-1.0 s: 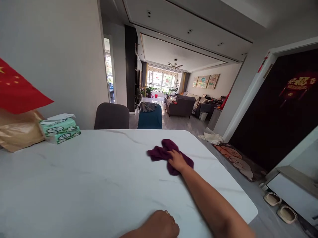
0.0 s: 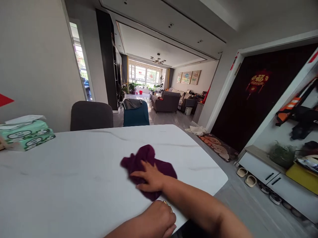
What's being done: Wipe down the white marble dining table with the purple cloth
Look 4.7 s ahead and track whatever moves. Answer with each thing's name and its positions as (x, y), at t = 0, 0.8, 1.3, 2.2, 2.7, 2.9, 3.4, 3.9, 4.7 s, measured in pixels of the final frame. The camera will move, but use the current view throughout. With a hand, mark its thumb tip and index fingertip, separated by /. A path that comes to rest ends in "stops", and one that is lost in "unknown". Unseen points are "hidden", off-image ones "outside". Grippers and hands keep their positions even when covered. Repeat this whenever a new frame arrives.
purple cloth: (149, 170) (209, 165) (188, 184) (182, 206) (170, 217) (170, 220) outside hidden outside
left hand: (172, 230)/(168, 228) (171, 199)/(164, 207) (168, 184)/(160, 194) outside outside outside outside unknown
right hand: (137, 191)/(132, 175) (210, 174)/(203, 162) (180, 199)/(173, 179) (214, 203)/(204, 183) (192, 201)/(185, 192) (163, 205)/(156, 190) (254, 195)/(244, 198) outside/(313, 204) (282, 167)/(266, 163)

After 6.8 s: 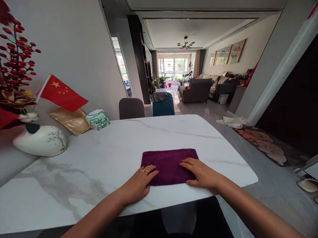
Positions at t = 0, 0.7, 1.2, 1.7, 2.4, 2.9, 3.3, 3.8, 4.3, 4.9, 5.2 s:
purple cloth: (170, 167) (181, 175) (179, 175) (177, 185) (170, 148) (167, 130) (169, 135) (179, 171) (193, 182) (189, 139) (187, 130)
left hand: (146, 186)/(159, 172) (147, 155)/(150, 149) (174, 195)/(176, 173) (168, 208)/(175, 188) (166, 152)/(169, 147) (165, 131)/(166, 128) (166, 136)/(166, 133) (172, 178)/(176, 168) (185, 195)/(190, 181) (188, 140)/(188, 136) (186, 131)/(186, 128)
right hand: (190, 183)/(180, 164) (205, 149)/(199, 142) (182, 189)/(178, 167) (184, 203)/(175, 183) (172, 150)/(168, 144) (168, 129)/(167, 125) (170, 135)/(169, 130) (184, 177)/(178, 163) (203, 189)/(193, 176) (192, 138)/(189, 133) (189, 129)/(188, 125)

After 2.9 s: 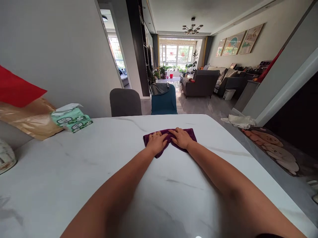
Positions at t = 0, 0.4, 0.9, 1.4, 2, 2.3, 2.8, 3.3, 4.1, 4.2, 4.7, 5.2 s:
purple cloth: (169, 139) (172, 148) (194, 236) outside (202, 156) (197, 140) (203, 148) (244, 235) (272, 200) (257, 183) (223, 139) (236, 159)
left hand: (166, 140)/(167, 135) (168, 151)/(168, 145) outside/(186, 224) outside (202, 160)/(201, 152) (197, 142)/(196, 137) (201, 151)/(199, 145) outside/(236, 227) (275, 215)/(268, 198) (259, 191)/(254, 179) (228, 141)/(225, 136) (237, 165)/(234, 157)
right hand: (171, 138)/(169, 130) (174, 149)/(173, 140) outside/(192, 216) outside (207, 155)/(202, 146) (201, 139)/(198, 132) (207, 150)/(203, 142) outside/(242, 220) (283, 205)/(267, 187) (265, 183)/(254, 170) (229, 139)/(225, 133) (243, 162)/(237, 153)

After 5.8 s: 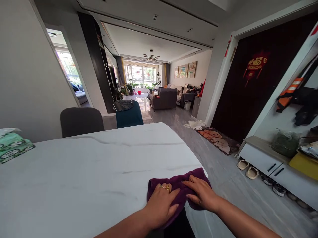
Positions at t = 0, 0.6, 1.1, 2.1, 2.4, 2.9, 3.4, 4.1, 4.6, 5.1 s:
purple cloth: (179, 192) (174, 156) (168, 139) (170, 200) (162, 196) (152, 156) (149, 144) (146, 193) (139, 201) (132, 156)
left hand: (177, 205)/(180, 190) (173, 159)/(173, 155) (169, 139)/(168, 137) (167, 219)/(170, 199) (157, 211)/(161, 197) (151, 159)/(152, 155) (148, 145)/(147, 143) (140, 204)/(145, 188) (131, 215)/(137, 199) (130, 159)/(131, 155)
right hand: (187, 197)/(182, 184) (177, 155)/(174, 150) (172, 137)/(171, 134) (177, 204)/(174, 190) (167, 200)/(163, 187) (155, 155)/(153, 150) (152, 142)/(151, 139) (151, 197)/(149, 184) (143, 205)/(141, 191) (135, 155)/(133, 150)

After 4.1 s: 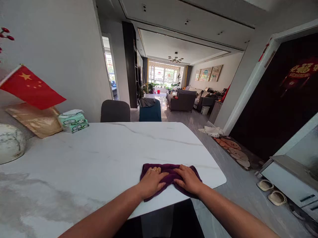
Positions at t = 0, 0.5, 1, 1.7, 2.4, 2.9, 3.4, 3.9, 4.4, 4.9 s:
purple cloth: (170, 177) (164, 181) (156, 146) (155, 146) (141, 200) (137, 159) (136, 141) (133, 150) (108, 208) (107, 178)
left hand: (165, 183)/(169, 173) (158, 190)/(162, 180) (155, 147)/(156, 144) (153, 148)/(153, 145) (131, 222)/(139, 203) (132, 163)/(136, 157) (134, 142)/(136, 139) (130, 153)/(132, 149) (86, 235)/(104, 208) (99, 185)/(104, 177)
right hand: (174, 181)/(172, 171) (168, 185)/(165, 174) (159, 145)/(158, 141) (157, 146)/(157, 143) (146, 209)/(142, 196) (139, 160)/(139, 155) (137, 140)/(138, 138) (135, 150)/(137, 148) (113, 220)/(110, 202) (110, 179)/(109, 173)

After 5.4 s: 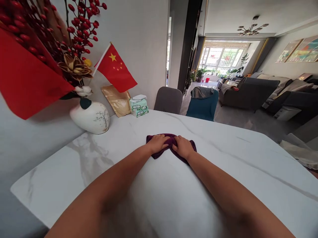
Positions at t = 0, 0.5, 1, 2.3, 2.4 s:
purple cloth: (170, 144) (167, 152) (135, 229) (152, 139) (152, 140)
left hand: (168, 145)/(170, 139) (164, 154)/(166, 147) outside/(131, 223) (149, 139)/(150, 135) (148, 140)/(149, 136)
right hand: (172, 145)/(174, 141) (171, 155)/(172, 151) outside/(137, 227) (153, 140)/(155, 137) (153, 141)/(156, 138)

